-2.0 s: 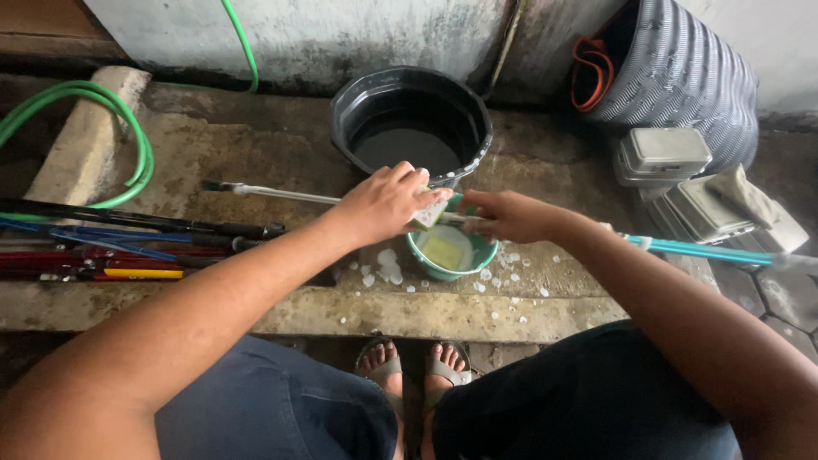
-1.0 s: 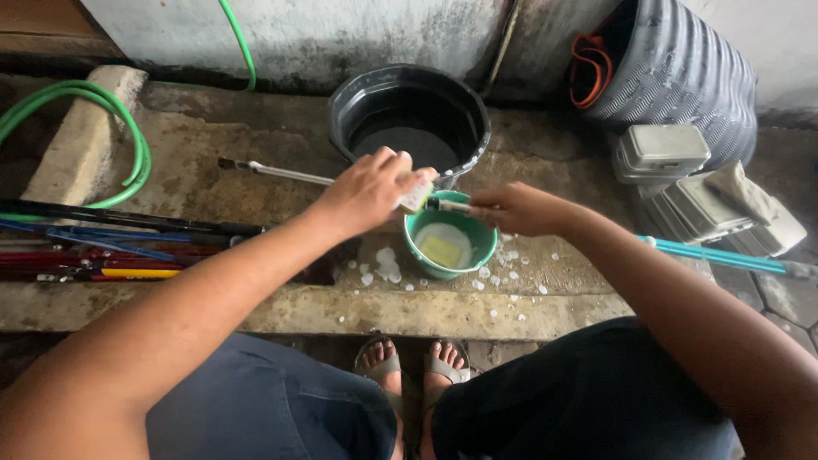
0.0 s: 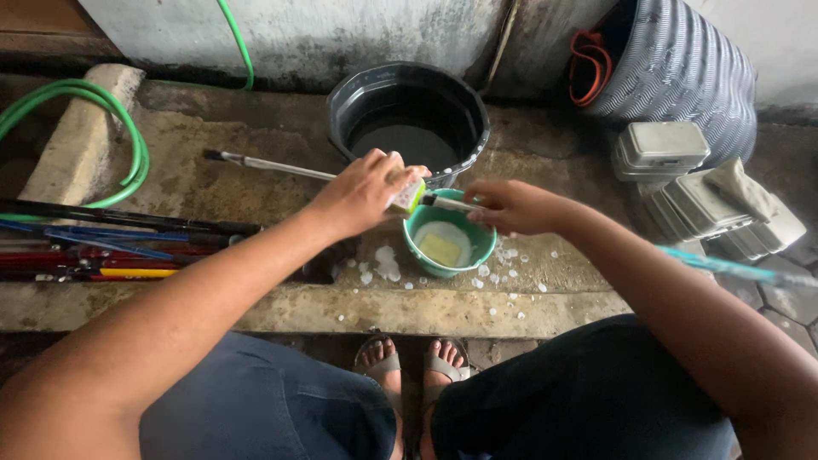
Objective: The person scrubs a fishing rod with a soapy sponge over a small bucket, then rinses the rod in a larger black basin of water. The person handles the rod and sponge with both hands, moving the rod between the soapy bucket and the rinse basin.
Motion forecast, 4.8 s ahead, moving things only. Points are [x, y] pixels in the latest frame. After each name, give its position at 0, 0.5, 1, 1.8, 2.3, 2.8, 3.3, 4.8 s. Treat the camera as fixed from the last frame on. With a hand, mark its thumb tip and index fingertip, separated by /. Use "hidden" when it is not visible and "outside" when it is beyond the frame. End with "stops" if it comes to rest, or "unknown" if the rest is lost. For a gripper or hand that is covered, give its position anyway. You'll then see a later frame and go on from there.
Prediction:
silver and blue fishing rod: [479, 210] [478, 213] [495, 214] [506, 218] [511, 209] [524, 201] [521, 196] [503, 225]
green and white scrub brush: [408, 195] [419, 200] [399, 207] [444, 199] [413, 207] [430, 206] [424, 165] [434, 203]
left hand: [410, 222]/[417, 182] [417, 221]/[432, 188] [389, 238]/[410, 193] [457, 234]/[447, 186] [436, 217]/[432, 193] [443, 233]/[455, 192] [437, 190]/[430, 138] [460, 224]/[453, 172]
right hand: [478, 222]/[467, 215] [472, 225]/[473, 225] [508, 219]/[494, 215] [455, 244]/[469, 232] [462, 237]/[471, 225] [481, 216]/[485, 216] [486, 192]/[482, 200] [473, 231]/[463, 227]

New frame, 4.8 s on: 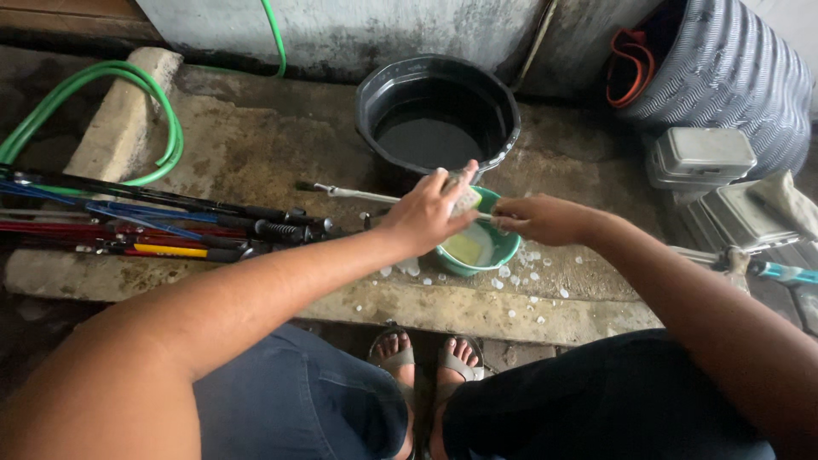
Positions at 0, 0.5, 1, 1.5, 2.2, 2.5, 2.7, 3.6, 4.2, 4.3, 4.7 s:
silver and blue fishing rod: [530, 226] [549, 227] [557, 220] [576, 211] [571, 219] [598, 210] [587, 209] [605, 198] [601, 194] [595, 194] [604, 188]
green and white scrub brush: [461, 199] [452, 196] [413, 214] [406, 201] [443, 199] [401, 177] [398, 174] [376, 181] [385, 170] [397, 179] [374, 186]
left hand: [487, 223]/[484, 169] [469, 220]/[467, 188] [434, 224]/[440, 209] [415, 245]/[426, 195] [460, 239]/[467, 189] [414, 192]/[423, 168] [408, 189]/[418, 168] [399, 189]/[403, 171] [405, 182]/[408, 156] [415, 193]/[420, 173] [394, 189]/[400, 188]
right hand: [499, 230]/[488, 226] [504, 232]/[497, 229] [524, 235]/[515, 233] [543, 229]/[538, 224] [521, 227]/[533, 240] [548, 213]/[560, 225] [530, 213]/[549, 231] [550, 205]/[563, 214] [543, 210]/[566, 214] [533, 205]/[551, 214] [550, 207]/[561, 200]

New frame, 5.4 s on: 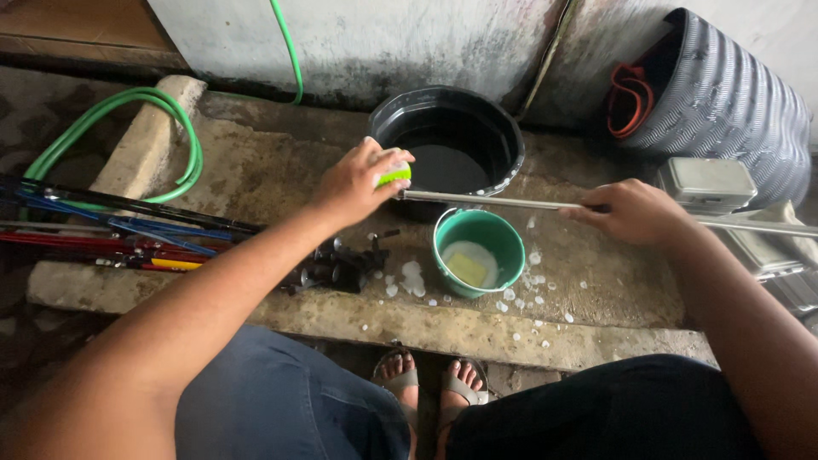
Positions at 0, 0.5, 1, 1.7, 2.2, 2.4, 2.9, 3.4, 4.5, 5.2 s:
silver and blue fishing rod: [620, 212] [612, 214] [617, 215] [618, 210] [586, 232] [581, 239] [573, 235] [567, 235] [555, 239] [568, 232]
green and white scrub brush: [392, 175] [392, 163] [367, 165] [360, 184] [339, 172] [333, 169] [367, 195] [333, 154] [335, 164] [355, 131]
left hand: [407, 190]/[411, 166] [406, 176]/[404, 154] [380, 165]/[377, 152] [365, 163]/[379, 174] [330, 145]/[332, 158] [346, 153]/[326, 145] [365, 172]/[371, 184] [312, 135]/[351, 145] [321, 149]/[340, 155] [368, 156]/[362, 107]
right hand: [564, 222]/[591, 233] [555, 218]/[570, 228] [562, 224]/[584, 231] [565, 225]/[591, 229] [539, 238]/[561, 254] [528, 241]/[555, 260] [518, 232]/[547, 253] [518, 230]/[536, 252] [502, 234]/[522, 257] [528, 230]/[547, 251]

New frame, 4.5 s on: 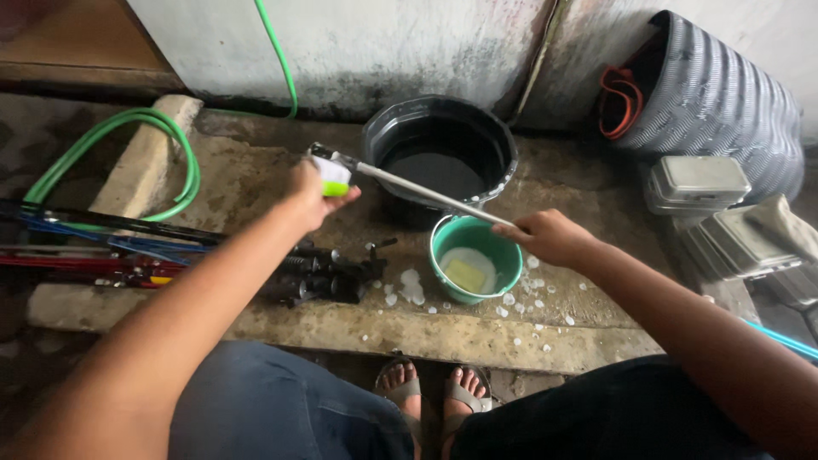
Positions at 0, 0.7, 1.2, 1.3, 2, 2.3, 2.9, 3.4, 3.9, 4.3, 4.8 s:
silver and blue fishing rod: [550, 241] [564, 235] [564, 245] [553, 247] [525, 245] [557, 236] [534, 243] [539, 235] [537, 245] [534, 242] [539, 233]
green and white scrub brush: [330, 176] [347, 144] [376, 170] [405, 195] [447, 225] [387, 213] [470, 244] [440, 211] [383, 177] [373, 180] [382, 200]
left hand: [315, 162]/[334, 167] [361, 167]/[353, 119] [384, 196]/[384, 157] [408, 220]/[413, 185] [454, 234]/[450, 226] [401, 218]/[400, 211] [464, 276]/[494, 231] [431, 213]/[444, 197] [385, 206]/[378, 169] [381, 211]/[384, 159] [387, 211]/[390, 196]
right hand: [498, 239]/[518, 261] [523, 234]/[543, 254] [511, 238]/[530, 263] [503, 242]/[518, 263] [469, 265]/[498, 268] [505, 256]/[526, 263] [496, 260]/[487, 234] [508, 229]/[504, 244] [499, 241]/[513, 261] [497, 244]/[500, 249] [501, 241]/[503, 241]

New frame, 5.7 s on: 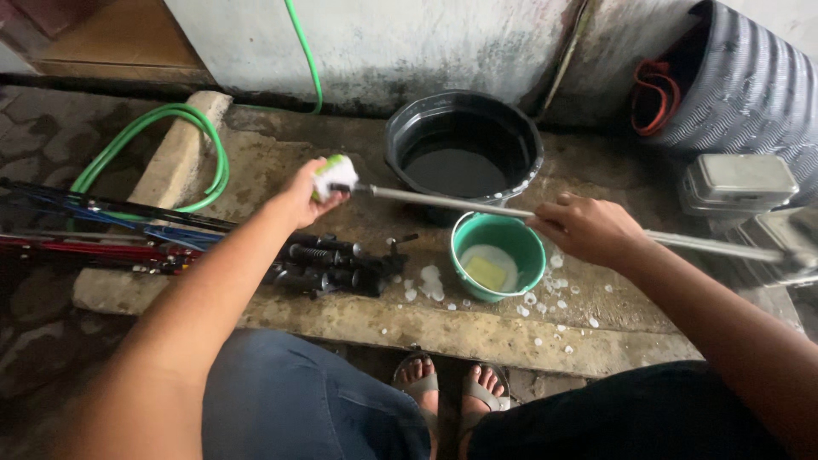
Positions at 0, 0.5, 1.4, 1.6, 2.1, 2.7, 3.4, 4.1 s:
silver and blue fishing rod: [573, 224] [552, 226] [525, 230] [532, 232] [528, 236] [529, 237] [503, 226] [476, 214]
green and white scrub brush: [334, 176] [355, 159] [468, 239] [471, 239] [477, 208] [490, 199] [489, 208] [535, 198]
left hand: [330, 162]/[337, 179] [346, 160]/[372, 174] [483, 241]/[474, 235] [473, 269]/[477, 231] [484, 236]/[493, 188] [483, 245]/[475, 183] [450, 235]/[427, 228] [422, 230]/[420, 199]
right hand: [535, 234]/[540, 229] [512, 229]/[524, 232] [494, 237]/[488, 204] [505, 234]/[498, 203] [489, 249]/[497, 193] [489, 230]/[502, 197] [488, 234]/[486, 180] [528, 212]/[528, 183]

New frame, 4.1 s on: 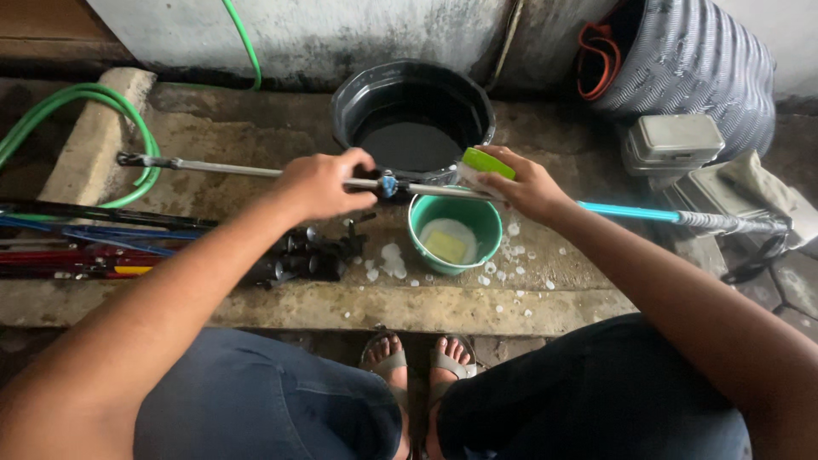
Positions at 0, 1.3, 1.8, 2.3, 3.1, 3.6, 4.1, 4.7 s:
silver and blue fishing rod: [428, 190] [365, 174] [367, 168] [370, 165] [375, 171] [373, 168] [376, 168] [371, 159]
green and white scrub brush: [486, 170] [563, 162] [554, 306] stops
small green bucket: [455, 231] [455, 231] [455, 231] [455, 231] [455, 227] [536, 232] stops
left hand: [374, 211]/[369, 178] [361, 194]/[338, 192] [360, 194]/[340, 189] [360, 188]/[340, 185] [367, 191]/[346, 188] [368, 188]/[345, 183] [368, 188]/[346, 184] [364, 178]/[342, 176]
right hand: [481, 185]/[479, 155] [579, 179]/[565, 130] [560, 313]/[561, 280] [507, 231]/[500, 211] [484, 211]/[483, 201] [568, 232]/[576, 212] [448, 175]/[447, 185] [428, 173]/[438, 181]

